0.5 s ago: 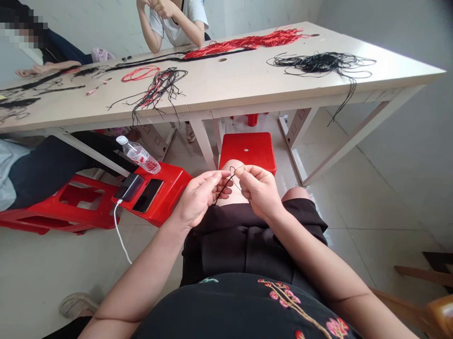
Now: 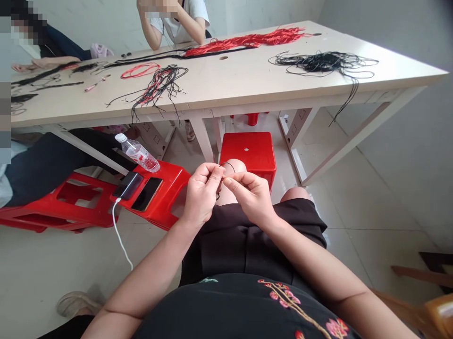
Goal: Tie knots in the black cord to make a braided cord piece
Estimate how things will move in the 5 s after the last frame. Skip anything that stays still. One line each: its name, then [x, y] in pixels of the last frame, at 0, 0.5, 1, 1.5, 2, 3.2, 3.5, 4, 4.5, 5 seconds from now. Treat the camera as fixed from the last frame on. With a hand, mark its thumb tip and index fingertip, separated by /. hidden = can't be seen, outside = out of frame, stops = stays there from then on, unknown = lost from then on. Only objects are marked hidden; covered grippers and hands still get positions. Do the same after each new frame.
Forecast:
thin black cord: [224, 175] [226, 180] [228, 186] [221, 180] [224, 185] [230, 193] [224, 191] [223, 180] [223, 173] [223, 171]
left hand: [224, 167]/[222, 174] [230, 176]/[226, 182] [233, 188]/[227, 192] [218, 180]/[217, 187] [224, 187]/[218, 185] [222, 195]/[217, 191] [222, 192]/[216, 188] [222, 183]/[216, 176] [222, 176]/[215, 170] [221, 175]/[214, 168]
right hand: [225, 180]/[224, 184] [230, 178]/[236, 186] [230, 178]/[236, 188] [226, 187]/[225, 175] [228, 181]/[232, 191] [229, 228]/[226, 232] [220, 197]/[228, 177] [227, 169]/[233, 156] [226, 162]/[229, 153] [227, 158]/[229, 153]

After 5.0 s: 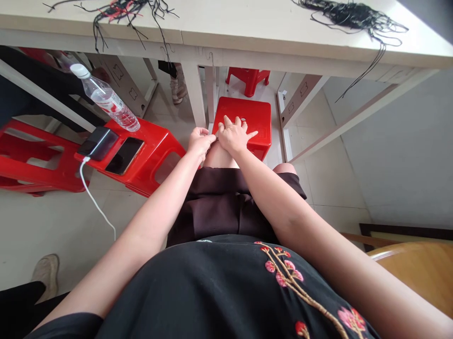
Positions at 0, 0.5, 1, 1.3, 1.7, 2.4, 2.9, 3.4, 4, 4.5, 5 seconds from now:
right hand: [222, 122]/[225, 117] [222, 117]/[229, 112] [222, 113]/[231, 110] [221, 112]/[231, 111] [220, 112]/[230, 111] [218, 111]/[229, 109] [216, 110]/[228, 108] [216, 111]/[226, 108] [214, 111]/[224, 111] [213, 110]/[223, 112] [213, 111]/[221, 119]

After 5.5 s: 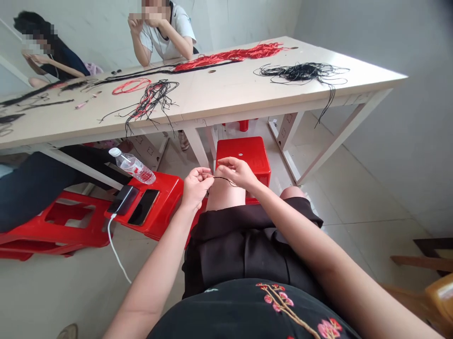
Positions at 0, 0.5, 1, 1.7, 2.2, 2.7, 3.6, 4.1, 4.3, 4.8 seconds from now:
thin black cord: [221, 178] [245, 175] [253, 178] [238, 190] [241, 189] [238, 194] [239, 194] [234, 194] [232, 195] [235, 204]
left hand: [214, 178]/[209, 171] [240, 178]/[232, 166] [252, 178]/[243, 167] [238, 192]/[231, 179] [232, 187]/[221, 179] [232, 192]/[223, 187] [236, 192]/[233, 186] [241, 193]/[233, 187] [233, 193]/[225, 188] [236, 201]/[230, 202]
right hand: [217, 166]/[215, 163] [256, 169]/[248, 183] [258, 179]/[253, 180] [241, 187]/[243, 193] [280, 199]/[290, 208] [295, 171]/[295, 176] [245, 191]/[250, 194] [239, 192]/[242, 199] [233, 196]/[237, 203] [235, 203]/[240, 207]

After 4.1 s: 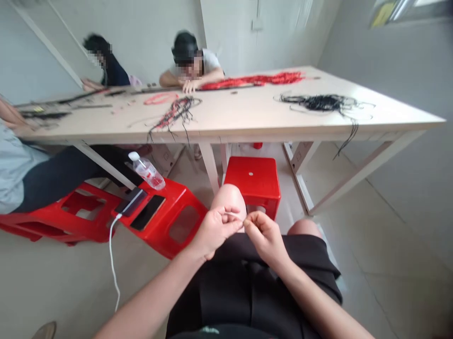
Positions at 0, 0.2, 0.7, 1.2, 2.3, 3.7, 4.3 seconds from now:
thin black cord: [239, 220] [237, 222] [239, 232] [239, 231] [227, 212] [226, 227] [216, 227]
left hand: [246, 222]/[239, 213] [239, 221]/[231, 213] [241, 230]/[233, 230] [243, 232]/[236, 230] [213, 215]/[210, 214] [215, 230]/[213, 226] [214, 229]/[211, 226]
right hand: [245, 220]/[247, 228] [238, 223]/[241, 230] [239, 230]/[243, 236] [240, 228]/[240, 234] [282, 202]/[281, 206] [218, 264]/[211, 261] [222, 238]/[214, 231]

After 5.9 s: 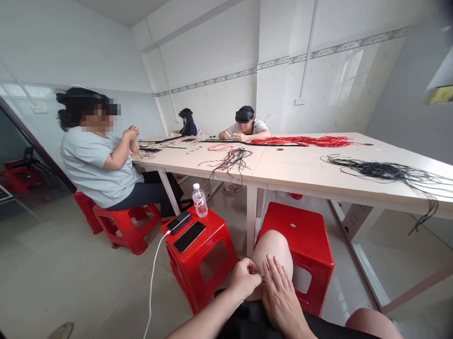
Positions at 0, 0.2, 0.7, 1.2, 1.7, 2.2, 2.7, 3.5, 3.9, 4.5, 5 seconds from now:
thin black cord: [263, 277] [263, 280] [265, 283] [266, 273] [266, 276] [259, 266] [263, 271] [265, 252] [264, 249] [266, 244] [268, 245]
left hand: [259, 278]/[256, 273] [258, 286]/[256, 277] [261, 289]/[259, 279] [262, 271]/[259, 265] [262, 274]/[256, 268] [262, 266]/[255, 263] [266, 271]/[258, 264] [264, 252]/[259, 245] [262, 249]/[257, 242] [266, 245]/[260, 238] [266, 243]/[260, 237]
right hand: [269, 285]/[263, 263] [267, 289]/[266, 266] [267, 292]/[263, 270] [265, 299]/[268, 264] [258, 298]/[266, 262] [259, 268]/[261, 241] [262, 262]/[265, 243] [267, 239]/[268, 224] [266, 231]/[269, 223] [270, 224]/[273, 230] [269, 222]/[273, 229]

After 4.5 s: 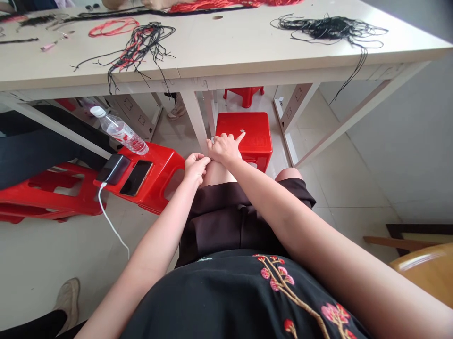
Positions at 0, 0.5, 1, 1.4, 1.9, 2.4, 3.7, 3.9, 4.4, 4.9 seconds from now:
left hand: [209, 161]/[202, 157] [209, 159]/[202, 155] [204, 159]/[198, 157] [203, 161]/[197, 158] [204, 161]/[197, 158] [208, 160]/[201, 157] [206, 159]/[204, 156] [204, 159]/[204, 158] [201, 161]/[202, 157] [202, 166]/[202, 164]
right hand: [209, 138]/[216, 145] [209, 137]/[215, 144] [202, 138]/[212, 145] [200, 137]/[211, 146] [201, 138]/[211, 146] [206, 138]/[214, 144] stops

